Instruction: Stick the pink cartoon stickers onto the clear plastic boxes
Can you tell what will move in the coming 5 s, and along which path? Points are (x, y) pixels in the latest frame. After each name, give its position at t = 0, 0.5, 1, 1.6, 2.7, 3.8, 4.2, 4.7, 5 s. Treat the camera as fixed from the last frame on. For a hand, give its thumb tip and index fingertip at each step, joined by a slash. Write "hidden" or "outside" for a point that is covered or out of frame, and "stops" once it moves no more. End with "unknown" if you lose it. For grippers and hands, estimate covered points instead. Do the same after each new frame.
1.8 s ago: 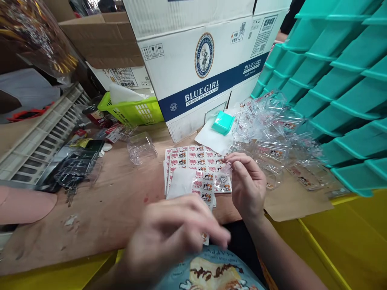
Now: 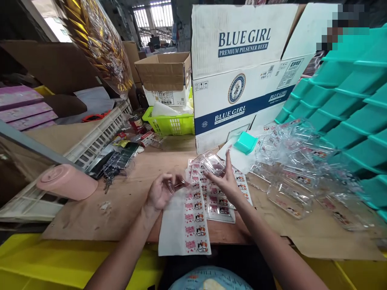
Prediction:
clear plastic box: (176, 184) (201, 180) (211, 188) (220, 190) (220, 189) (225, 191) stops
clear plastic box: (212, 165) (200, 168) stops
pink cartoon sticker: (229, 146) (229, 142) (241, 160) (225, 191) (223, 191) (226, 192) stops
left hand: (175, 177)/(175, 185) (190, 174)/(201, 175) (211, 186)/(215, 184) (225, 198)/(224, 192) (223, 197)/(223, 189) (218, 187)/(221, 188) (222, 190)/(224, 191) stops
right hand: (202, 174)/(227, 150) (203, 197)/(226, 154) (235, 205)/(241, 168) (259, 230)/(234, 198) (246, 221)/(231, 197) (231, 222)/(231, 195) (238, 202)/(234, 199) (237, 195)/(236, 197) (237, 196)/(237, 200)

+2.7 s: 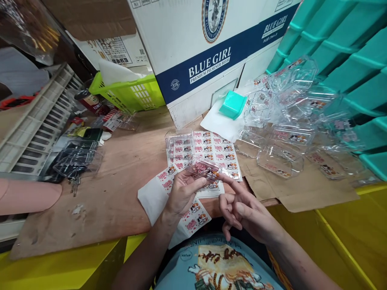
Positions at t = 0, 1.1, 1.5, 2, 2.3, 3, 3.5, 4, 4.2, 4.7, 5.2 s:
clear plastic box: (203, 171) (210, 172) (209, 174) (211, 174) (211, 174) (215, 175) (214, 173) (219, 171) (216, 173) (224, 160) (214, 161)
pink cartoon sticker: (207, 172) (211, 172) (211, 174) (213, 173) (213, 173) (217, 176) (217, 174) (222, 173) (223, 171) (226, 166) (213, 166)
left hand: (208, 179)/(207, 169) (201, 167)/(205, 168) (206, 170)/(208, 171) (201, 167)/(208, 167) (203, 169)/(210, 169) (207, 166)/(215, 166) (207, 167)/(211, 164) (208, 167)/(210, 165) (203, 165)/(209, 164) (228, 171)/(230, 165) (227, 168)/(228, 160)
right hand: (235, 205)/(218, 175) (219, 208)/(218, 173) (225, 183)/(221, 177) (224, 172)/(224, 174) (225, 173)/(225, 176) (229, 178)/(229, 183) (233, 179)/(230, 182) (241, 173)/(243, 175) (220, 191)/(224, 169) (237, 163)/(233, 141) (229, 169)/(222, 155)

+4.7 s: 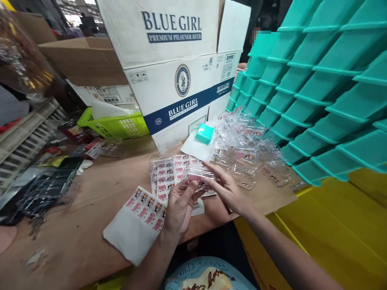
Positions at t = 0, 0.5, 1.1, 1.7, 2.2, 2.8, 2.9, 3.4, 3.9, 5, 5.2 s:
partly used sticker sheet: (137, 225) (137, 225) (146, 230) (184, 209) (193, 209) (198, 213) (196, 222) stops
clear plastic box: (198, 177) (192, 179) (272, 125) (279, 144) stops
clear plastic box: (163, 170) (163, 170) (163, 170) (163, 170) (163, 170) (163, 170) (163, 170) (159, 165) (165, 165) (176, 171) (170, 179)
clear plastic box: hidden hidden hidden hidden hidden hidden hidden (158, 168) (164, 167) (148, 167) (148, 167)
pink cartoon sticker: (197, 180) (189, 183) hidden hidden hidden hidden hidden hidden hidden hidden hidden
pink cartoon sticker: hidden hidden hidden hidden hidden (188, 174) (190, 176) (183, 140) (178, 140) (185, 136) (188, 153)
left hand: (197, 184)/(199, 180) (197, 182)/(199, 176) (158, 213)/(145, 191) (164, 196)/(165, 196) (181, 188)/(185, 188) (191, 190)/(195, 174) (189, 194)/(193, 176) (163, 163)/(167, 174) (161, 169)/(152, 159) (170, 173)/(178, 173) (174, 183)/(177, 176)
right hand: (205, 177)/(201, 162) (200, 184)/(195, 173) (202, 163)/(204, 150) (186, 182)/(183, 174) (183, 184)/(180, 188) (193, 184)/(187, 179) (196, 180)/(191, 172) (187, 170)/(191, 146) (171, 171)/(182, 143) (177, 181)/(192, 140) (199, 183)/(196, 155)

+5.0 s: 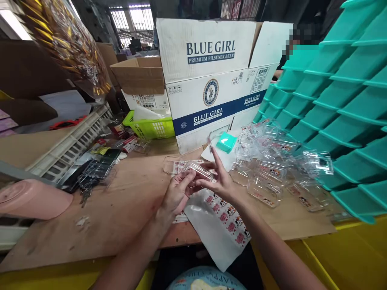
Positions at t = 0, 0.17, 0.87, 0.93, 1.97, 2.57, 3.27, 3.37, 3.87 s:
clear plastic box: (199, 173) (192, 179) (196, 185) (195, 185) (195, 184) (196, 184) (198, 184) (205, 185) (251, 134)
clear plastic box: (174, 166) (174, 166) (174, 166) (174, 166) (174, 166) (174, 166) (174, 166) (174, 166) (166, 168)
pink cartoon sticker: (211, 143) (213, 158) (200, 184) (200, 184) (200, 184) (200, 183) (199, 184) (204, 190) hidden
left hand: (194, 173)/(201, 175) (197, 183)/(200, 177) (205, 191)/(204, 182) (205, 191)/(204, 182) (203, 192)/(202, 184) (199, 187)/(200, 182) (196, 183)/(199, 182) (200, 185)/(206, 185) (174, 177)/(174, 159)
right hand: (199, 182)/(217, 147) (222, 187)/(220, 161) (228, 205)/(210, 185) (226, 204)/(210, 185) (223, 201)/(209, 187) (217, 202)/(208, 186) (209, 202)/(212, 179) (215, 195)/(218, 171) (240, 136)/(245, 123)

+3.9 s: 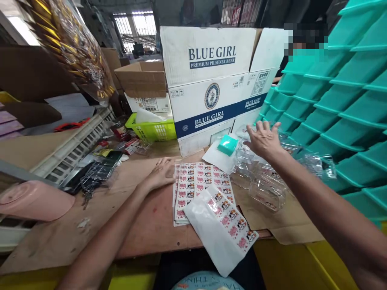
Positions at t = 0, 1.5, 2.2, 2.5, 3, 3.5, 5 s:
partly used sticker sheet: (221, 229) (208, 205) (203, 205) (199, 199) stops
clear plastic box: (167, 168) (160, 172) (160, 172) (160, 172) (160, 172) (179, 177) (194, 193)
pink cartoon sticker: hidden hidden (213, 177) (217, 174) (216, 174) (210, 153) (197, 195)
left hand: (176, 178)/(176, 160) (204, 189)/(205, 191) (208, 197)/(211, 179) (205, 198)/(207, 180) (192, 197)/(192, 176) (186, 191)/(173, 171) (201, 201)/(200, 192)
right hand: (241, 137)/(246, 124) (206, 192)/(203, 191) (217, 184)/(215, 175) (217, 180)/(218, 178) (224, 171)/(223, 171) (192, 189)/(214, 160) (232, 217)/(206, 195)

